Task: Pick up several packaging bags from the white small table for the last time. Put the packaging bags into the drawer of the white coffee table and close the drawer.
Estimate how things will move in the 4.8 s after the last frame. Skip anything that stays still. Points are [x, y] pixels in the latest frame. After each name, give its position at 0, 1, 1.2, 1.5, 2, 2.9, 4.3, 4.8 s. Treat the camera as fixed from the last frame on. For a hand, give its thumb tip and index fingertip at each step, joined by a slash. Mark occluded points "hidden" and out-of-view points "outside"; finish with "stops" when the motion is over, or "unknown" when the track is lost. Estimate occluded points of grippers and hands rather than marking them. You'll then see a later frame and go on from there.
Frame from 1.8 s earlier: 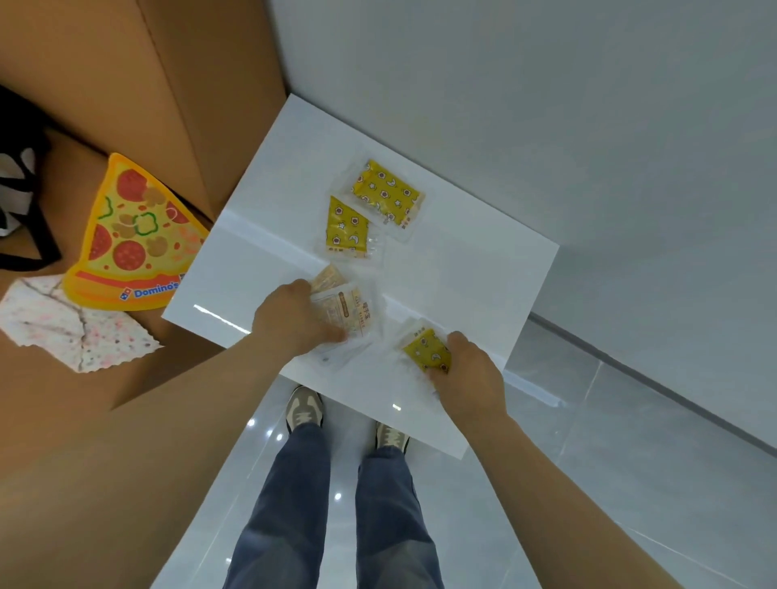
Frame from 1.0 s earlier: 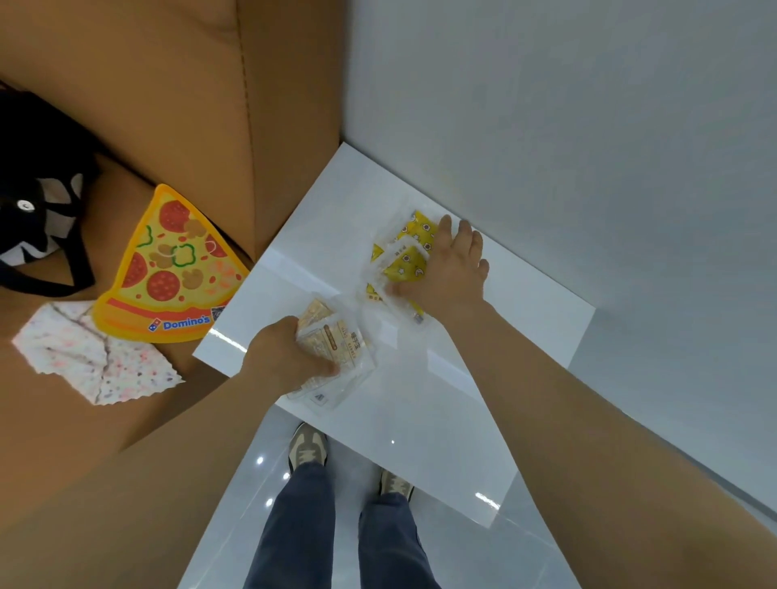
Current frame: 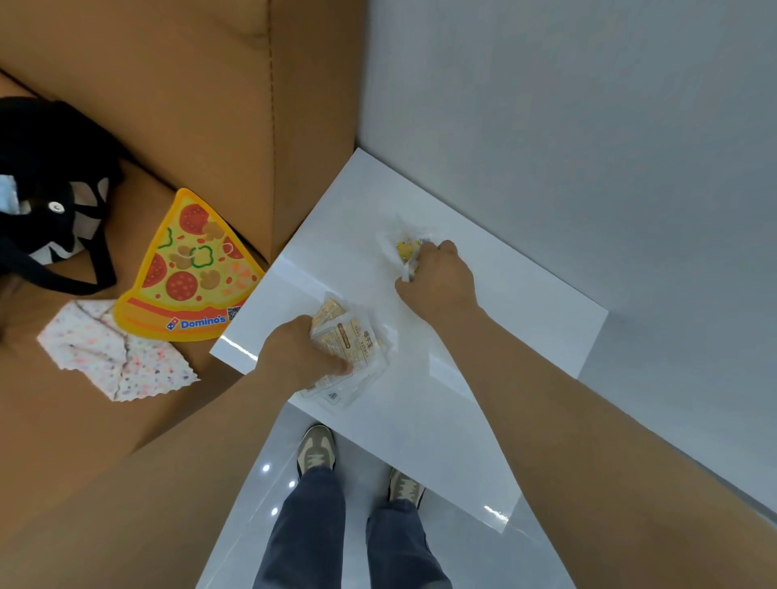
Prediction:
stack of beige and white packaging bags: [347, 346] [557, 483] hidden hidden hidden hidden hidden hidden
bunch of yellow and white packaging bags: [409, 251] outside hidden hidden hidden hidden hidden hidden
left hand: [351, 360]/[324, 334] [621, 540]/[526, 403] unknown

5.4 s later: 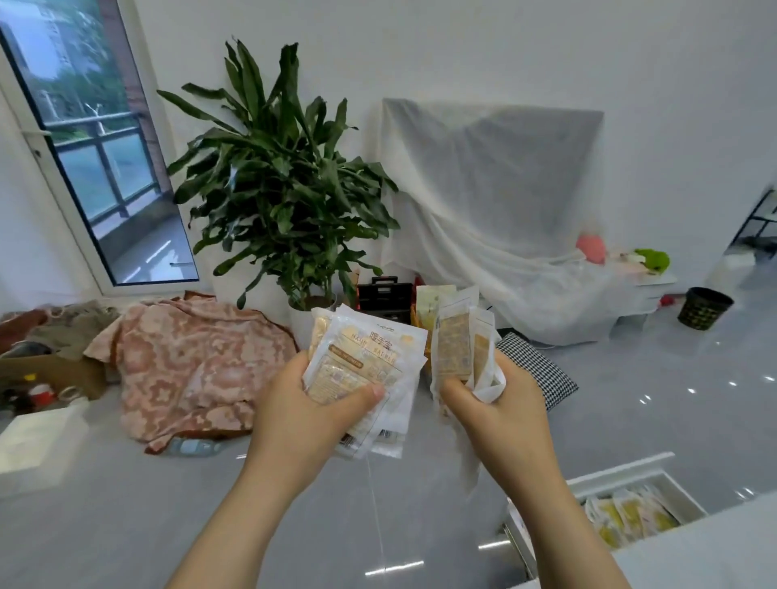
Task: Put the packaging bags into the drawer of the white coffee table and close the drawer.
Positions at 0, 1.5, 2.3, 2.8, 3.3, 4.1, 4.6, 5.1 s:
stack of beige and white packaging bags: [364, 374] [493, 242] [573, 236] [672, 250] [755, 258] outside [728, 357] [687, 429]
bunch of yellow and white packaging bags: [464, 347] [517, 216] [580, 215] [676, 223] [761, 254] outside [716, 349] [676, 425]
left hand: [379, 393]/[363, 363] [494, 252]/[493, 244] [573, 260]/[581, 256] [672, 285]/[682, 279] [760, 308]/[776, 304] outside [711, 397]/[725, 402] [677, 463]/[690, 471]
right hand: [443, 382]/[455, 391] [519, 257]/[520, 262] [589, 275]/[587, 276] [681, 290]/[682, 294] [770, 328]/[772, 330] [755, 350]/[759, 350] [688, 405]/[683, 407] [655, 471]/[655, 475]

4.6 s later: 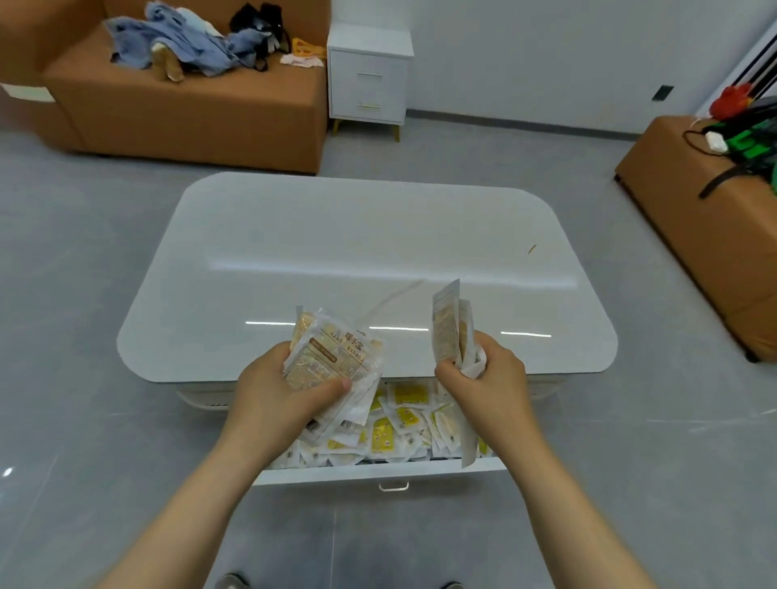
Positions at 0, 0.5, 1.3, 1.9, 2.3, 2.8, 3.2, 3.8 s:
stack of beige and white packaging bags: [335, 367] [334, 415] [335, 445] [345, 454] [348, 456] [354, 461] [354, 461] hidden
bunch of yellow and white packaging bags: [455, 336] [389, 403] [396, 450] [451, 428] [466, 438] [452, 463] [452, 463] hidden
white coffee table drawer: [386, 442] [386, 442] [386, 442] [386, 442] [386, 442] [386, 442] [386, 413] [384, 380]
left hand: [346, 381]/[332, 362] [339, 411]/[331, 396] [341, 432]/[330, 422] [380, 434]/[370, 413] [377, 432]/[370, 416] [365, 429]/[358, 399] [353, 404]/[331, 366] [352, 406]/[332, 367]
right hand: [441, 366]/[451, 369] [396, 402]/[400, 399] [403, 433]/[406, 433] [459, 420]/[462, 419] [471, 424]/[480, 402] [418, 472]/[423, 443] [420, 448]/[428, 416] [420, 382]/[425, 377]

